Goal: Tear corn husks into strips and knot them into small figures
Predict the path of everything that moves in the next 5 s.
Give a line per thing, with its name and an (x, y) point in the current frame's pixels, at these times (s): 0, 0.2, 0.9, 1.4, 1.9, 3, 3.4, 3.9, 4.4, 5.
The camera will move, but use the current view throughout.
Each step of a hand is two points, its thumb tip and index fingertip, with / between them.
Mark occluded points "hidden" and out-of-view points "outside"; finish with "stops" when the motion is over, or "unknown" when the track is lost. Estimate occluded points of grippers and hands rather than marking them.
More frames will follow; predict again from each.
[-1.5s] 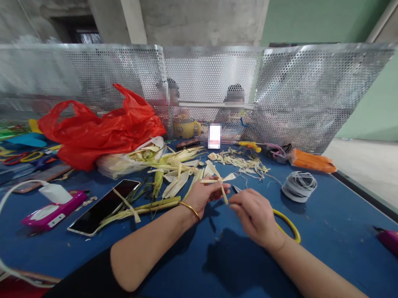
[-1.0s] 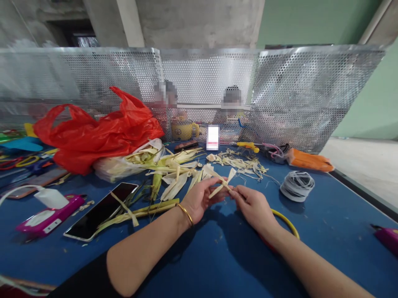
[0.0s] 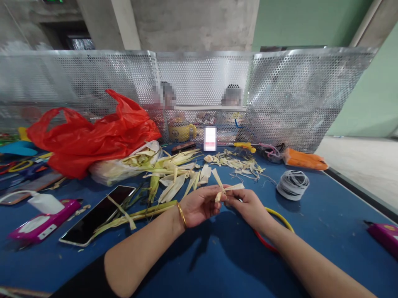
small knotted corn husk figure: (222, 190) (223, 190) (231, 186) (231, 190) (230, 189) hidden hidden (232, 195) stops
long thin corn husk strip: hidden hidden hidden hidden hidden (221, 203) (218, 223) (229, 202) (255, 154) (239, 175)
left hand: (223, 189)/(228, 187) (227, 189)/(227, 196) (216, 177)/(219, 184) (191, 188)/(189, 190) (180, 169)/(180, 175) (228, 192)/(225, 205) (236, 199)/(225, 204) (233, 204)/(227, 209) (212, 175)/(212, 184) (219, 187)/(220, 194)
right hand: (224, 197)/(220, 204) (226, 197)/(224, 204) (231, 190)/(231, 197) (230, 193)/(233, 200) (231, 189)/(240, 205) (234, 185)/(229, 183) (228, 191)/(229, 197) (242, 178)/(243, 184) (272, 164)/(274, 167) (247, 180)/(251, 189)

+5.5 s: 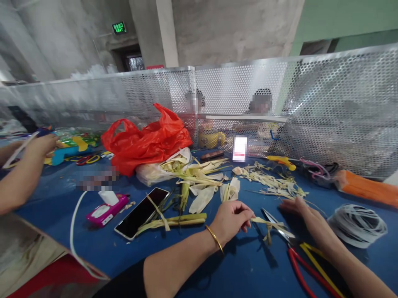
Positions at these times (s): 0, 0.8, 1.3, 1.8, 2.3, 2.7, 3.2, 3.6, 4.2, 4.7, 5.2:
short pale corn husk strip: hidden hidden (188, 172) (248, 192) (279, 219) (276, 228) (283, 220) hidden hidden hidden hidden
pointed yellow-green corn husk: (225, 193) (225, 193) (225, 193) (225, 193) (225, 193) (225, 193) (225, 193) (225, 193) (225, 193) (227, 202) (211, 194)
left hand: (255, 212)/(254, 218) (183, 181)/(184, 183) (187, 174)/(187, 179) (237, 188)/(234, 194) (270, 211)/(267, 227) (278, 228)/(272, 237) (272, 227)/(270, 234) (239, 181)/(239, 185) (204, 182)/(206, 185) (227, 204)/(223, 208) (205, 187)/(206, 192)
right hand: (293, 197)/(281, 203) (292, 219)/(274, 211) (290, 220)/(273, 213) (292, 204)/(286, 197) (288, 209)/(287, 222) (275, 219)/(278, 232) (295, 206)/(300, 225) (315, 194)/(313, 195) (286, 204)/(284, 199) (285, 206)/(282, 200) (283, 209)/(281, 202)

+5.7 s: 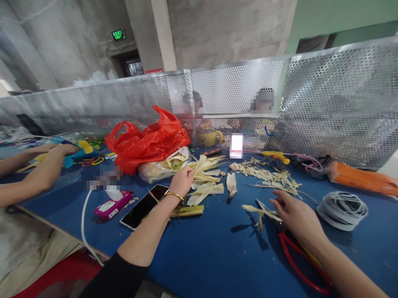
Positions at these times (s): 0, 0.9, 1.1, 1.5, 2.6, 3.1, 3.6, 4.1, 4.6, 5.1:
wide corn husk with thin tail: hidden hidden hidden hidden hidden hidden (204, 164) (204, 164) (200, 165) (215, 190)
left hand: (191, 173)/(194, 177) (186, 175)/(188, 177) (188, 173)/(192, 173) (217, 181)/(211, 180) (176, 156)/(177, 159) (172, 156)/(173, 159) (193, 165)/(197, 164) (193, 164)/(194, 166) (192, 168)/(191, 167) (207, 185)/(204, 186)
right hand: (273, 200)/(271, 195) (272, 202)/(269, 201) (271, 202)/(269, 201) (269, 203)/(268, 203) (268, 206)/(267, 205) (267, 207)/(267, 206) (267, 206)/(268, 208) (267, 206)/(267, 209) (268, 206)/(268, 211) (270, 202)/(269, 202)

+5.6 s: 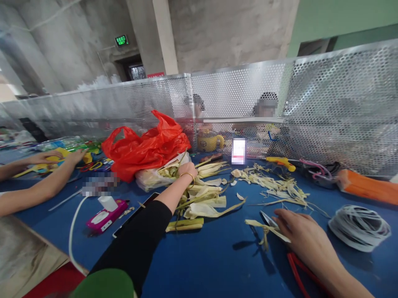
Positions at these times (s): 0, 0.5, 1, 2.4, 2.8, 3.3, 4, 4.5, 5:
small pale husk scrap: hidden (197, 157) (252, 208) hidden hidden hidden hidden hidden hidden
narrow yellowish corn husk: hidden hidden hidden hidden hidden hidden (216, 162) (202, 170) (197, 168)
left hand: (199, 169)/(195, 166) (196, 155)/(199, 155) (249, 202)/(250, 205) (265, 240)/(271, 239) (265, 239)/(272, 241) (268, 247)/(272, 247) (270, 251)/(273, 249) (272, 253)/(272, 251) (271, 254)/(272, 253)
right hand: (275, 217)/(274, 217) (277, 217)/(275, 217) (273, 220)/(271, 204) (224, 184)/(223, 179) (255, 179)/(254, 178) (253, 185)/(251, 186) (228, 168)/(230, 175) (205, 176)/(200, 170) (204, 171)/(208, 176)

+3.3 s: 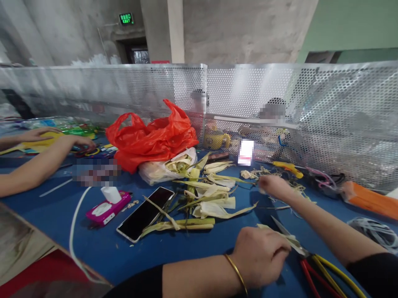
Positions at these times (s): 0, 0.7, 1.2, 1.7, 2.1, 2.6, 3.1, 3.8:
narrow yellowish corn husk: hidden (226, 162) (213, 169) (208, 166) (211, 165) hidden hidden hidden
flat pale corn husk piece: hidden hidden hidden hidden hidden (216, 185) (222, 187) (245, 174)
left hand: (287, 255)/(291, 255) (291, 260)/(293, 257) (292, 262)/(290, 259) (292, 262)/(291, 261) (290, 261)/(289, 257) (292, 264)/(291, 259) (289, 263)/(289, 261) (287, 252)/(287, 251)
right hand: (263, 188)/(259, 189) (238, 169)/(240, 176) (217, 175)/(211, 168) (216, 170)/(219, 176) (216, 170)/(217, 174) (224, 186)/(221, 183) (232, 190)/(232, 191) (251, 171)/(248, 172)

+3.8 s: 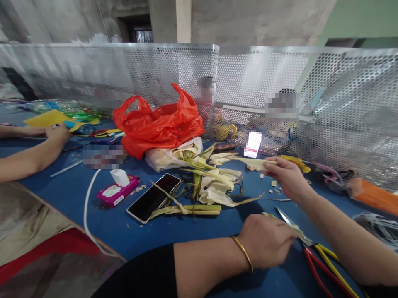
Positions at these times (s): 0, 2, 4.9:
red plastic bag: (159, 124) (159, 124) (169, 132)
right hand: (262, 162)/(258, 164) (199, 181)/(198, 184) unknown

